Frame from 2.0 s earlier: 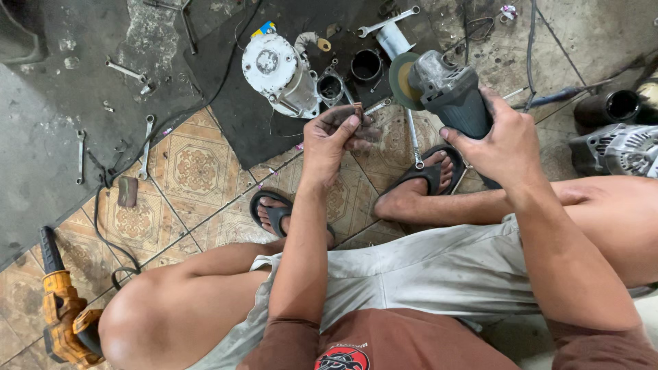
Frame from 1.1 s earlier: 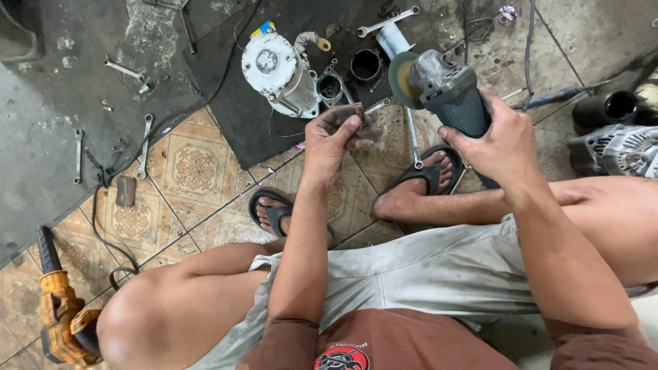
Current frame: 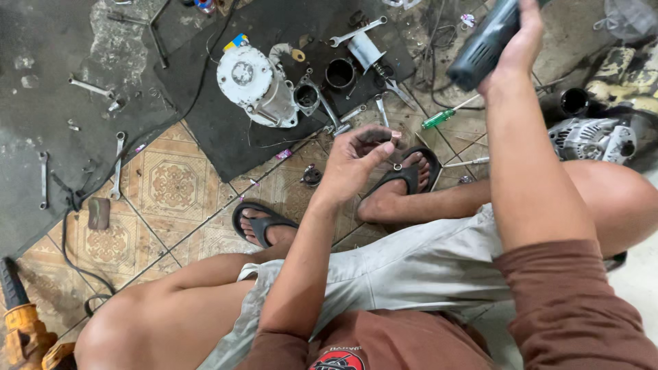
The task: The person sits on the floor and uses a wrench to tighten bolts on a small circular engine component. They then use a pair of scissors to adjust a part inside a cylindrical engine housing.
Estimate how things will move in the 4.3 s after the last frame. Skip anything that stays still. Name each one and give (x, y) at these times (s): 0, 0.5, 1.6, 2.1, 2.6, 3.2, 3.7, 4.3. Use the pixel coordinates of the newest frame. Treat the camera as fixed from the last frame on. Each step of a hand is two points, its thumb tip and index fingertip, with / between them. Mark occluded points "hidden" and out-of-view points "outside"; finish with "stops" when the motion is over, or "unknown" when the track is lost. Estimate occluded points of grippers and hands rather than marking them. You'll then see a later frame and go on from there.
angle grinder: (496, 29) (482, 56) (461, 77) (432, 98) stops
copper contact bolt: (395, 137) (331, 131) (314, 128) (299, 118) (322, 117) (343, 132) (395, 123) (362, 173)
round black solenoid cap: (311, 177) (311, 177) (311, 177) (311, 177) (311, 177) (315, 174) (330, 145) (327, 194)
left hand: (391, 148)/(397, 137) (329, 142)/(330, 132) (313, 138)/(315, 129) (299, 131)/(298, 120) (290, 122)/(299, 123) (324, 180)/(307, 158) (352, 159)/(322, 119) (353, 216)/(323, 168)
right hand: outside/(501, 5) (513, 39)/(482, 32) (426, 87)/(439, 89) (317, 102)/(311, 93) (323, 132)/(324, 117) (344, 147)/(342, 130) (397, 139)/(401, 120) (365, 185)/(362, 166)

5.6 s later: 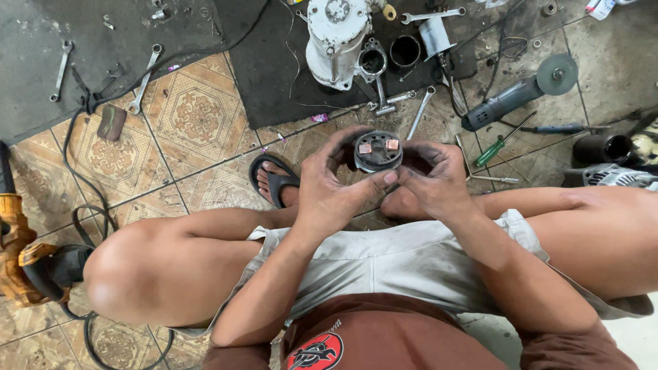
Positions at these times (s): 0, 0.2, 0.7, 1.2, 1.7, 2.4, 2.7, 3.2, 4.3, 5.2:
copper contact bolt: (392, 145) (391, 144) (389, 145) (391, 149) (391, 151) (395, 152) (393, 152) (389, 152) (400, 144) (415, 149)
round black solenoid cap: (377, 151) (377, 150) (376, 150) (378, 155) (376, 157) (391, 152) (390, 152) (389, 152) (391, 149) (402, 153)
left hand: (393, 177)/(373, 132) (393, 175)/(373, 131) (389, 171)/(372, 135) (395, 180)/(368, 137) (386, 177)/(365, 137) (387, 173)/(384, 136) (386, 171)/(383, 135) (378, 165)/(383, 135) (364, 160)/(375, 126) (385, 173)/(389, 166)
right hand: (395, 170)/(395, 151) (393, 168)/(392, 153) (387, 173)/(388, 159) (389, 173)/(390, 161) (389, 181)/(389, 173) (387, 186)/(395, 172) (387, 187)/(394, 173) (382, 185)/(391, 173) (391, 174)/(397, 134) (395, 176)/(403, 137)

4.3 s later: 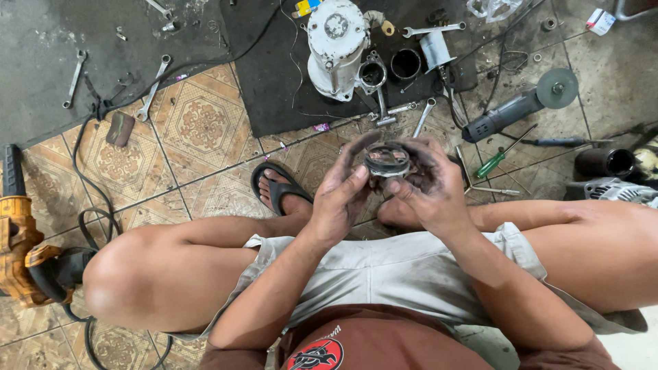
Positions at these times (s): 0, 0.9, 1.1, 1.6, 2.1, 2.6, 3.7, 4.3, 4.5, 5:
copper contact bolt: (397, 155) (412, 161) (411, 161) (409, 164) (408, 166) (409, 166) (410, 165) (411, 165) (411, 165) (409, 160)
round black solenoid cap: (388, 160) (399, 164) (399, 165) (396, 169) (396, 170) (397, 170) (399, 169) stops
left hand: (361, 171)/(373, 137) (383, 183)/(387, 177) (382, 186)/(385, 180) (380, 190)/(378, 188) (380, 193)/(385, 183) (382, 193)/(386, 186) (385, 193)/(387, 190) (384, 194)/(385, 187) (383, 193)/(385, 187) (356, 182)/(356, 141)

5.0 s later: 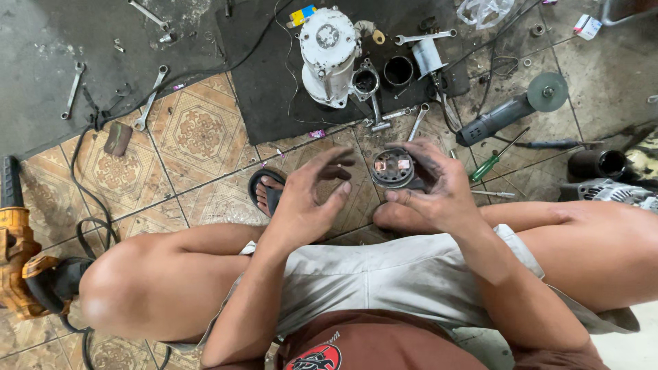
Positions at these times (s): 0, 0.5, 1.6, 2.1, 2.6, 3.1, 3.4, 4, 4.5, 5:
copper contact bolt: (403, 164) hidden (320, 142) hidden hidden hidden hidden hidden hidden hidden
round black solenoid cap: (392, 169) (347, 183) (314, 146) (313, 144) (306, 141) (307, 140) (308, 139) (307, 139) (311, 134) (319, 135)
left hand: (350, 187)/(350, 147) (358, 204)/(344, 156) (327, 160)/(295, 140) (320, 158)/(289, 135) (308, 154)/(283, 138) (312, 153)/(286, 140) (314, 152)/(288, 141) (314, 151)/(289, 143) (312, 147)/(291, 140) (315, 146)/(295, 141)
right hand: (384, 199)/(387, 148) (359, 209)/(356, 162) (372, 161)/(371, 145) (369, 162)/(363, 148) (364, 155)/(367, 148) (363, 155)/(366, 146) (366, 162)/(364, 147) (372, 158)/(366, 150) (343, 142)/(346, 129) (343, 161)/(346, 139)

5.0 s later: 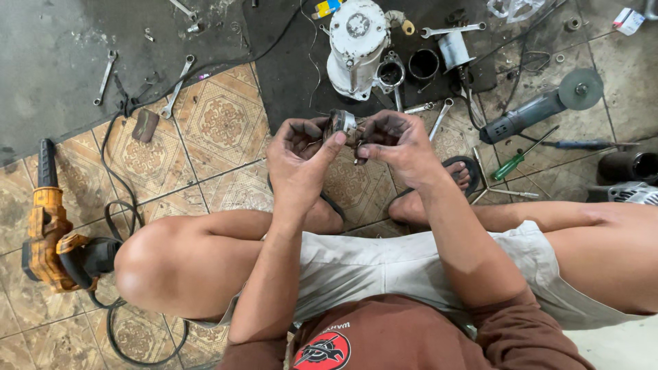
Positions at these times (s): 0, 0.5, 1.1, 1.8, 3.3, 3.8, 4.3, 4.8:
round black solenoid cap: (342, 126) (341, 125) (341, 120) (346, 122) (342, 116) stops
small dark nut: hidden hidden hidden hidden (380, 132) (366, 126) (362, 129) (359, 131)
right hand: (364, 153)/(368, 132) (360, 146)/(362, 128) (357, 144)/(359, 125) (358, 143)/(366, 126) (377, 135)/(375, 108) (368, 135)/(367, 116) (373, 125)/(364, 116) (369, 133)/(364, 121)

